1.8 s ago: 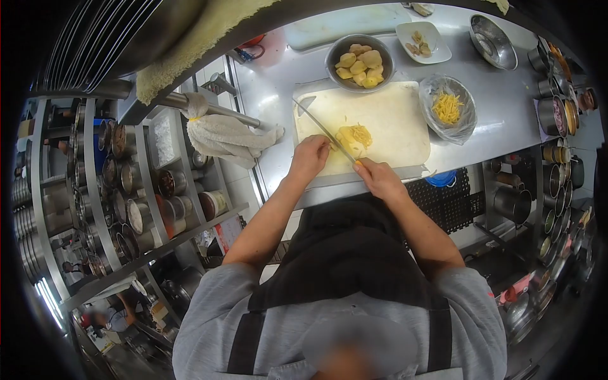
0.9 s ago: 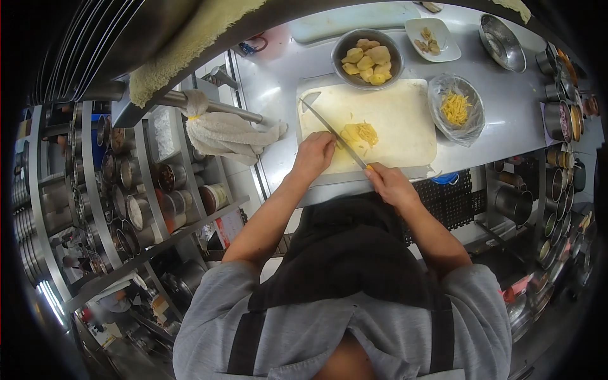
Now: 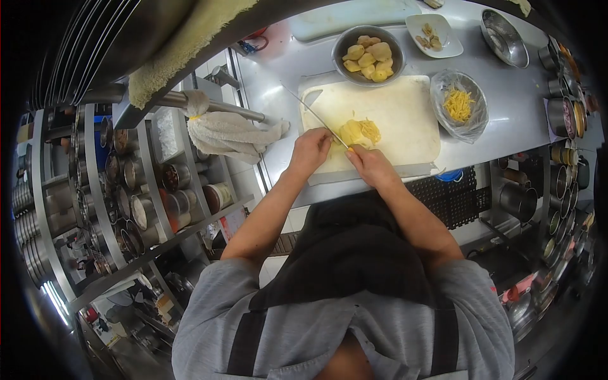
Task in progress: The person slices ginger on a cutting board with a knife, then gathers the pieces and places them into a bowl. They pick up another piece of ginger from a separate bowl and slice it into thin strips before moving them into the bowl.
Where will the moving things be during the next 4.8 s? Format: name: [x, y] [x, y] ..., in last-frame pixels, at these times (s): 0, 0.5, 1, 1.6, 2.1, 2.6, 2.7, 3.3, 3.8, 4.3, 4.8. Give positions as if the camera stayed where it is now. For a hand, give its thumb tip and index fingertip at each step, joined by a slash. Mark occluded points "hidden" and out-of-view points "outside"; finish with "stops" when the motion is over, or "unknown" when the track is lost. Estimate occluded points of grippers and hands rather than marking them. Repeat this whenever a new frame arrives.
chef's knife with orange handle: [324, 125] [339, 137] [328, 129] [333, 133] [323, 125] [338, 118] [361, 129] [385, 121] [389, 127] stops
ginger being sliced: [334, 140] [336, 139] [334, 139] [334, 139] [334, 140] [342, 138] [346, 139] [349, 139] [352, 141] [356, 134] [355, 128]
left hand: [330, 136]/[329, 132] [330, 135]/[329, 131] [328, 136]/[327, 133] [329, 136]/[328, 132] [329, 135]/[328, 132] [330, 133]/[334, 124] [332, 134]/[336, 128] [333, 143]/[337, 135] [337, 150]/[342, 141] [336, 149]/[347, 138] [349, 132]/[354, 118]
right hand: [347, 151]/[352, 153] [367, 167]/[370, 168] [352, 155]/[357, 157] [360, 162]/[363, 165] [348, 149]/[353, 152] [362, 150]/[364, 144] [374, 151]/[377, 143] [401, 149]/[408, 137] [362, 155]/[369, 156] [370, 143]/[374, 144] [360, 131]/[364, 130]

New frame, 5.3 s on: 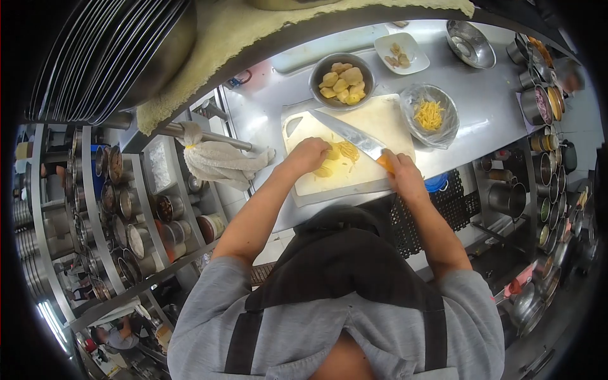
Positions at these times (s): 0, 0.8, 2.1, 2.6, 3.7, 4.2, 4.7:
chef's knife with orange handle: [366, 144] [346, 163] [342, 164] [345, 165] [337, 153] stops
left hand: [324, 152]/[329, 145] [320, 164]/[320, 149] [322, 159]/[323, 148] [324, 160]/[324, 151] stops
right hand: [391, 169]/[389, 151] [365, 196]/[365, 181] [364, 196]/[364, 182] [365, 195]/[366, 181] [355, 174]/[358, 174] stops

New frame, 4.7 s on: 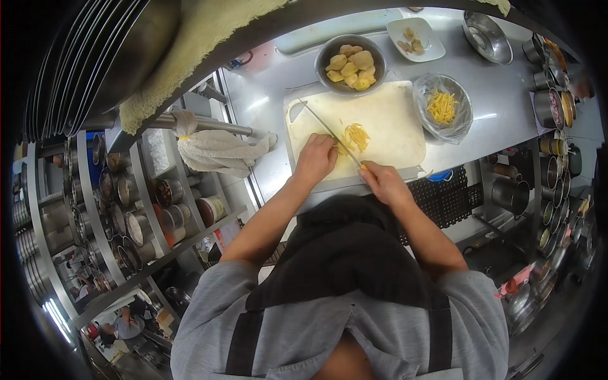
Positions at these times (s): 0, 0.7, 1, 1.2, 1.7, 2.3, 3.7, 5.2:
chef's knife with orange handle: [339, 141] [332, 131] [337, 142] [332, 135] [335, 135] [333, 136] [334, 138] [327, 134]
right hand: [361, 166]/[364, 167] [354, 161]/[357, 158] [358, 167]/[361, 165] [352, 160]/[355, 158] [357, 163]/[359, 161] [351, 160]/[354, 159] [355, 164]/[358, 165] [346, 160]/[350, 161]

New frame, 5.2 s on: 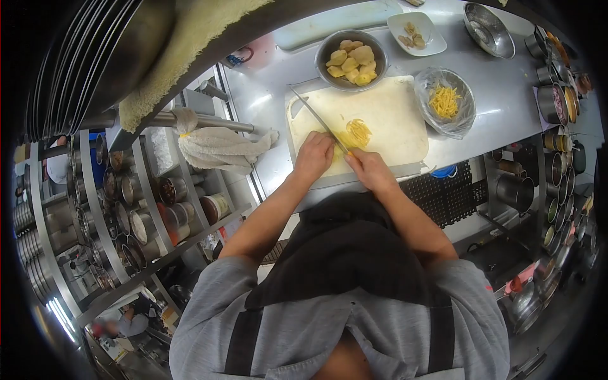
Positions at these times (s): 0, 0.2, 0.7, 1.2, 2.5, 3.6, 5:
chef's knife with orange handle: [329, 129] [330, 131] [330, 133] [330, 144] [324, 147] [323, 145] [319, 148]
ginger being sliced: [339, 145] [337, 145] [337, 145] [325, 153] stops
left hand: [332, 142]/[333, 140] [330, 142]/[331, 138] [328, 140]/[328, 138] [318, 163]/[318, 147] [327, 157]/[327, 151] stops
right hand: [347, 156]/[351, 157] [346, 153]/[352, 155] [348, 156]/[354, 158] [353, 166]/[357, 164] [345, 166]/[350, 164] [347, 167]/[351, 166] [341, 168]/[346, 166]

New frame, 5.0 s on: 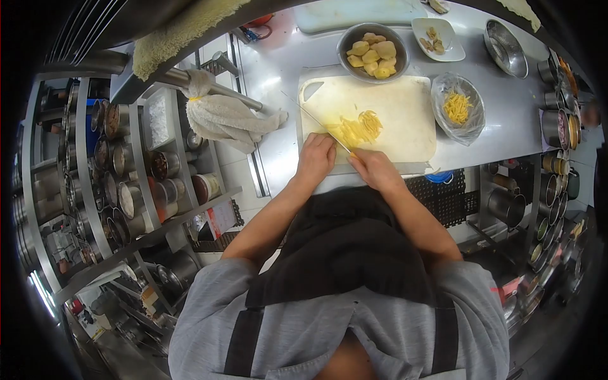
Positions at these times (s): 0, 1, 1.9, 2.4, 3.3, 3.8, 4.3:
chef's knife with orange handle: [331, 134] [336, 123] [347, 120] [349, 119] [328, 117] [321, 111] [322, 112]
ginger being sliced: [339, 143] [333, 131] [343, 131] [342, 133] [336, 134] stops
left hand: [332, 143]/[333, 141] [320, 120]/[321, 113] [330, 122]/[336, 117] [331, 118]/[334, 115] [327, 123]/[329, 122] stops
right hand: [351, 157]/[355, 156] [357, 152]/[360, 149] [365, 148]/[369, 146] [366, 147]/[368, 145] [347, 137]/[351, 135] stops

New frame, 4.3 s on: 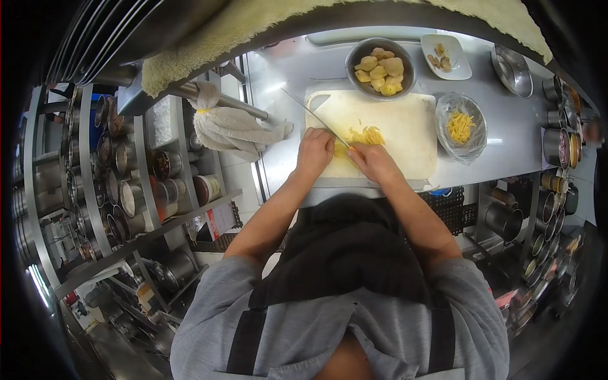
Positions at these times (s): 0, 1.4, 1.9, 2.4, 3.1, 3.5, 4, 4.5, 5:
chef's knife with orange handle: [327, 126] [354, 141] [348, 147] [342, 153] [331, 144] [330, 147] [329, 148] [335, 153] [327, 144]
ginger being sliced: [339, 147] [346, 150] [339, 151] [340, 155] [340, 158] [340, 159] [340, 160] [338, 158] [332, 155]
left hand: [330, 137]/[332, 136] [336, 157]/[341, 148] [331, 156]/[332, 142] [334, 157]/[334, 154] [333, 156]/[334, 156] [332, 156]/[333, 156] [333, 156]/[332, 156] [331, 157]/[331, 157] [323, 152]/[324, 149]
right hand: [349, 151]/[353, 151] [371, 169]/[373, 164] [368, 179]/[370, 174] [364, 181]/[366, 179] [353, 169]/[357, 168] [353, 171]/[357, 169] [352, 171]/[356, 168] [361, 177]/[365, 176] [350, 168]/[354, 167]

